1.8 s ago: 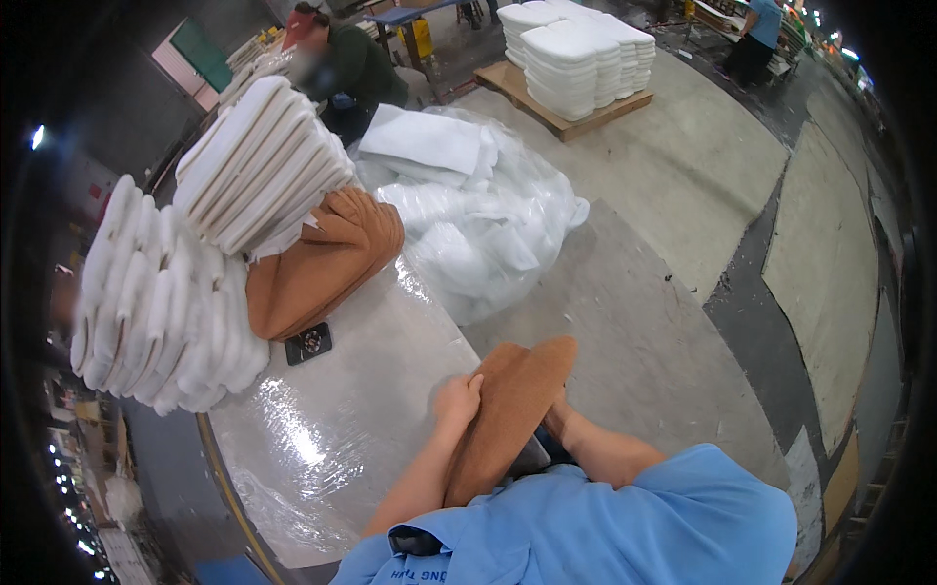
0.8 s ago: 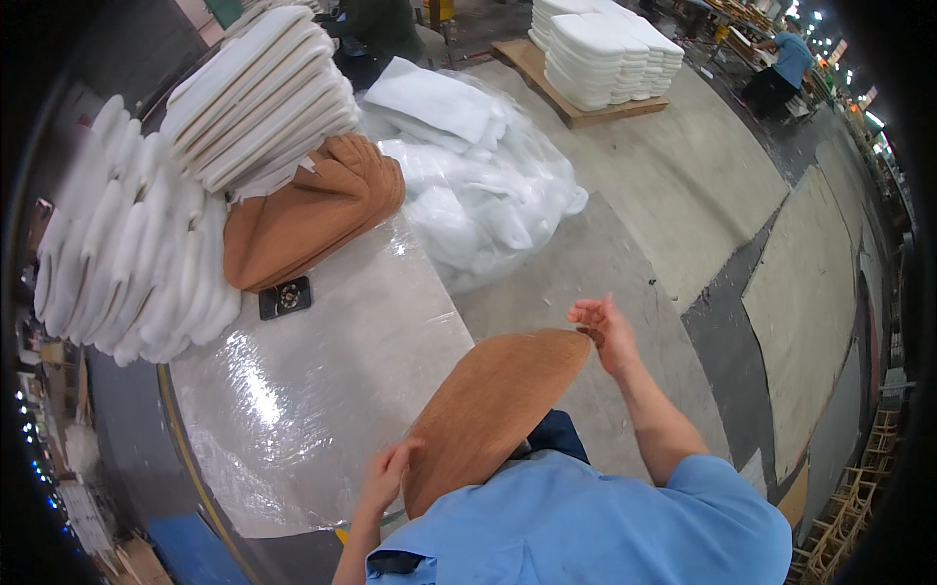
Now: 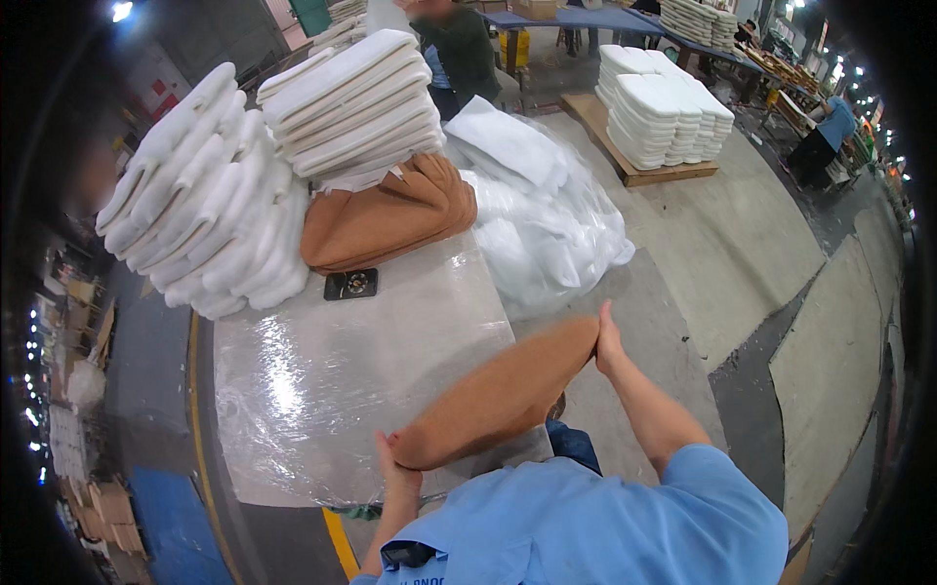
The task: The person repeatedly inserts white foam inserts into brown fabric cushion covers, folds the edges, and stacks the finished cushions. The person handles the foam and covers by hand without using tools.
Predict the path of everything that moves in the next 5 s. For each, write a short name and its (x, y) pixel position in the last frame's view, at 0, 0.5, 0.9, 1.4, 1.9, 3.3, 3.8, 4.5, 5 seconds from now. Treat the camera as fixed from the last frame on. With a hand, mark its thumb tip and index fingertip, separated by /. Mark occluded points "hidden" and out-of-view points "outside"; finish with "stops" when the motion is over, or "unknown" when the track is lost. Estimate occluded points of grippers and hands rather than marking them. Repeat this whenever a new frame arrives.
brown covered cushion: (498, 395) (480, 402) (481, 402) (464, 405) (464, 394) (486, 432) (493, 429) stops
left hand: (371, 430)/(406, 421) (385, 436)/(405, 427) (375, 407)/(388, 408) (340, 436)/(371, 429) (337, 435)/(365, 419) (405, 481)/(417, 471) (423, 466)/(428, 457) (423, 463)/(425, 452) (417, 460)/(420, 451)
right hand: (606, 297)/(574, 322) (557, 342)/(551, 339) (555, 329)/(551, 332) (571, 318)/(550, 336) (572, 309)/(546, 328) (555, 378)/(553, 373) (560, 356)/(553, 370) (574, 345)/(564, 363) (571, 342)/(561, 361)

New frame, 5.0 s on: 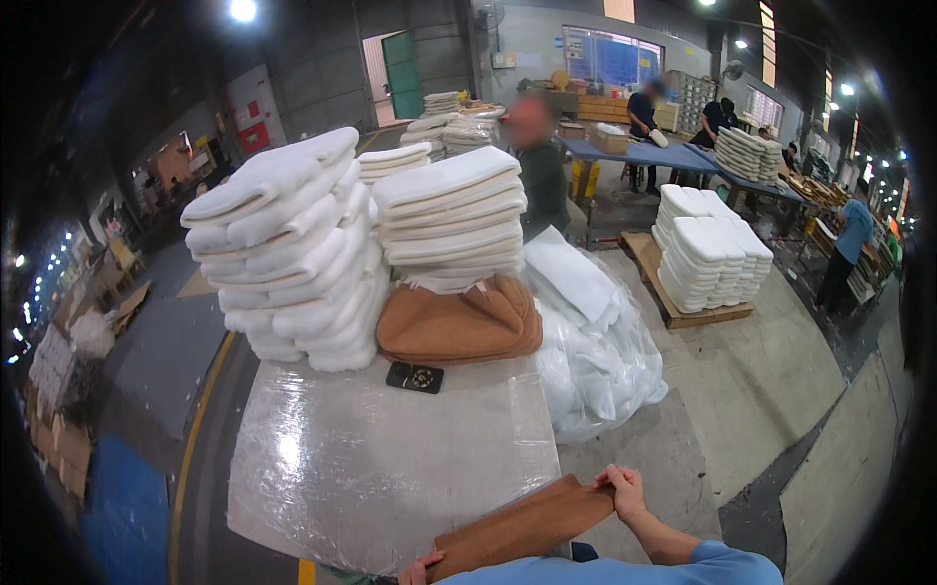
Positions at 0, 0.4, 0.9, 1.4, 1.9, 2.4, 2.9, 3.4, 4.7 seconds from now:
brown covered cushion: (521, 528) (520, 525) (519, 526) (497, 506) (505, 522) outside outside outside hidden
left hand: (437, 547)/(439, 540) (435, 544)/(438, 538) (431, 542)/(432, 535) (393, 548)/(401, 539) (462, 579)/(463, 578) outside outside outside unknown
right hand: (610, 464)/(597, 480) (609, 462)/(597, 477) (625, 451)/(594, 475) (562, 438)/(560, 428) (556, 443)/(542, 445) (495, 470)/(467, 476) outside outside unknown

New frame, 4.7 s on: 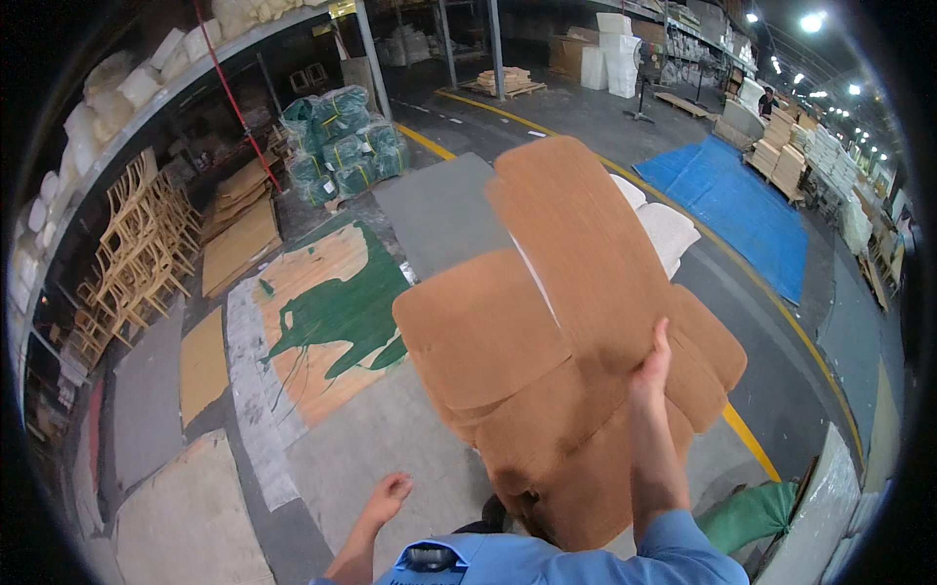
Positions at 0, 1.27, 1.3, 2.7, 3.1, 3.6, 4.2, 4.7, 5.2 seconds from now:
left hand: (415, 480)/(413, 475) (645, 492)/(644, 488) (650, 530)/(652, 526) outside outside outside (778, 571)/(763, 572) (772, 547)/(752, 548) (794, 537)/(782, 548)
right hand: (667, 320)/(646, 311) outside outside unknown

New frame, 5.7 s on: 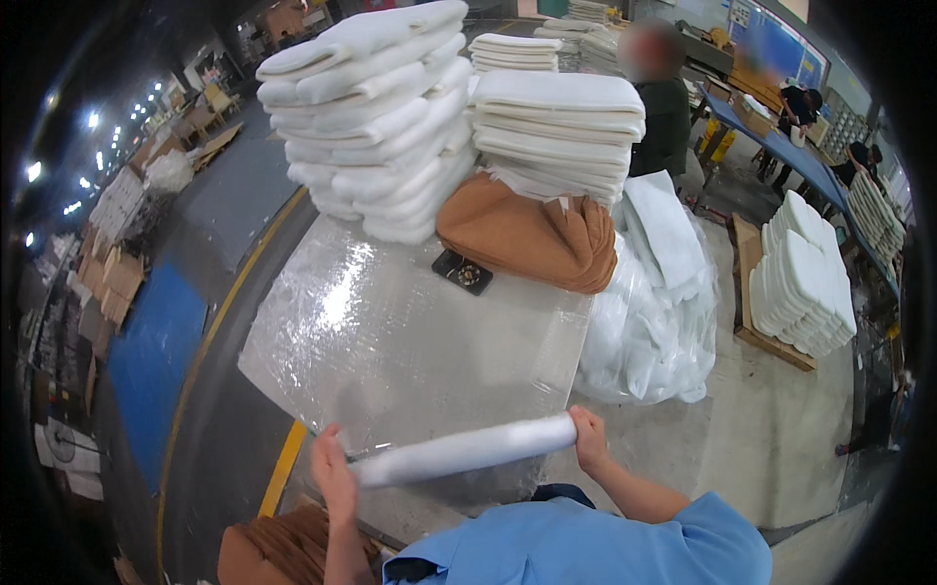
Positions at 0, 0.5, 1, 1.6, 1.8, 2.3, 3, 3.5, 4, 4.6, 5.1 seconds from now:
white foam insert: (463, 452) (473, 459) (478, 459) (478, 461) (482, 463) (483, 472) stops
brown fabric cushion cover: (524, 230) (519, 230) (520, 230) (550, 229) (565, 247) (512, 358) (525, 341) (515, 328) (495, 326) (502, 307) (488, 308)
left hand: (346, 444)/(346, 432) (465, 486)/(462, 445) (463, 483)/(463, 450) (465, 492)/(461, 459) (475, 505)/(469, 467) (455, 377)/(424, 325) (444, 378)/(451, 345) (464, 343)/(476, 310) (456, 341)/(468, 307) (523, 364)/(507, 320) (421, 320)/(420, 303)
right hand: (571, 406)/(559, 420) (570, 274)/(582, 270) (571, 239)/(581, 243) (596, 185)/(610, 191) (607, 200)/(622, 202) (575, 314)/(572, 294) (574, 281)/(567, 266) (557, 289)/(565, 259) (538, 297)/(524, 263) (519, 268)/(509, 251) (599, 275)/(598, 258)

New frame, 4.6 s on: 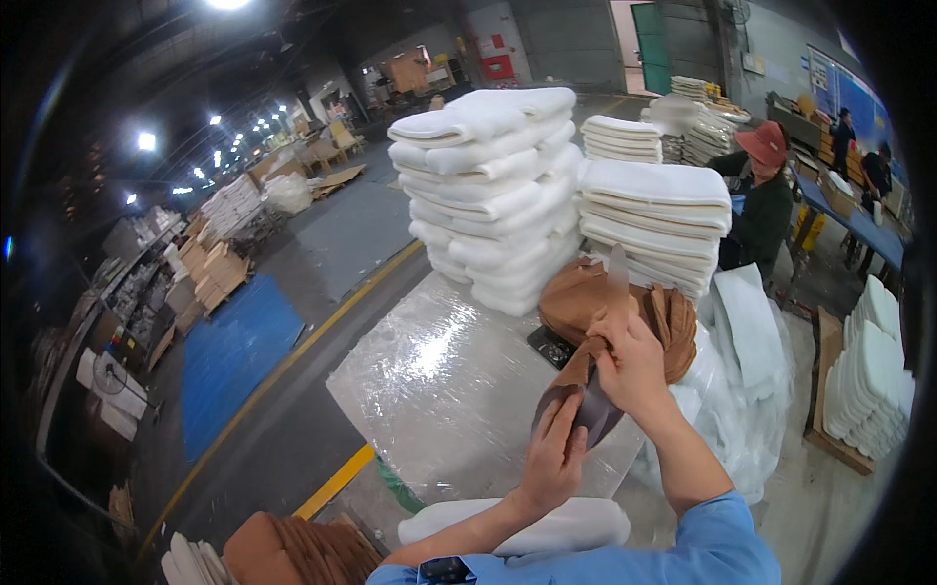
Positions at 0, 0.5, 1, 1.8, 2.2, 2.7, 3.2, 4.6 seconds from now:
brown fabric cushion cover: (586, 383) (574, 383) (436, 378) (505, 382) (547, 427) (559, 435) stops
left hand: (589, 430)/(585, 391) (515, 380)/(517, 367) (415, 375)/(425, 360) (525, 410)/(514, 386) (485, 480)/(488, 471) (411, 517)/(425, 522) (427, 508)/(437, 503) (510, 538)/(506, 524)
right hand: (603, 349)/(597, 334) (665, 363)/(666, 348) (624, 471)/(622, 447) (632, 486)/(629, 483) (639, 489)/(633, 497) (608, 506)/(603, 510) (608, 507)/(597, 507) (628, 489)/(639, 492)

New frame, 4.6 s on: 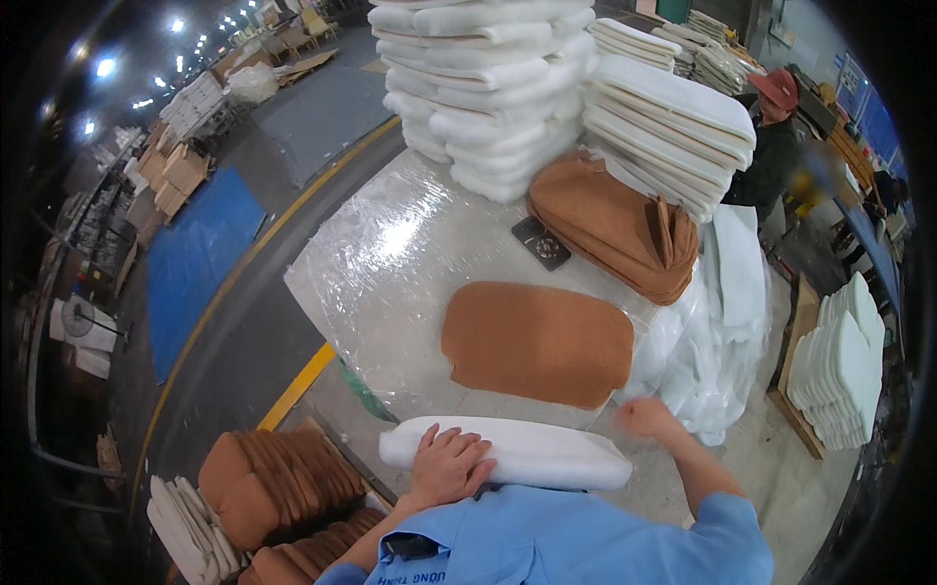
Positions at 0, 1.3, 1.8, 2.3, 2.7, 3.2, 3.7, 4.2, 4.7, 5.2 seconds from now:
brown fabric cushion cover: (537, 344) (583, 327) (584, 314) (582, 317) (592, 343) (651, 421) (570, 401) (556, 420) (556, 426) (528, 432)
left hand: (488, 465)/(483, 448) (494, 313)/(492, 299) (515, 309)/(512, 289) (529, 333)/(544, 308) (568, 344)/(586, 323) (525, 390)/(562, 387) (429, 427)/(460, 422) (408, 442)/(436, 449) (426, 460)/(442, 446) (411, 463)/(422, 458)
right hand: (606, 412)/(616, 416) (632, 295)/(624, 281) (639, 293)/(630, 279) (651, 291)/(643, 274) (649, 326)/(640, 311) (745, 419)/(715, 404) (463, 413)/(461, 410) (457, 438)/(461, 439) (451, 449)/(457, 450) (409, 446)/(420, 454)

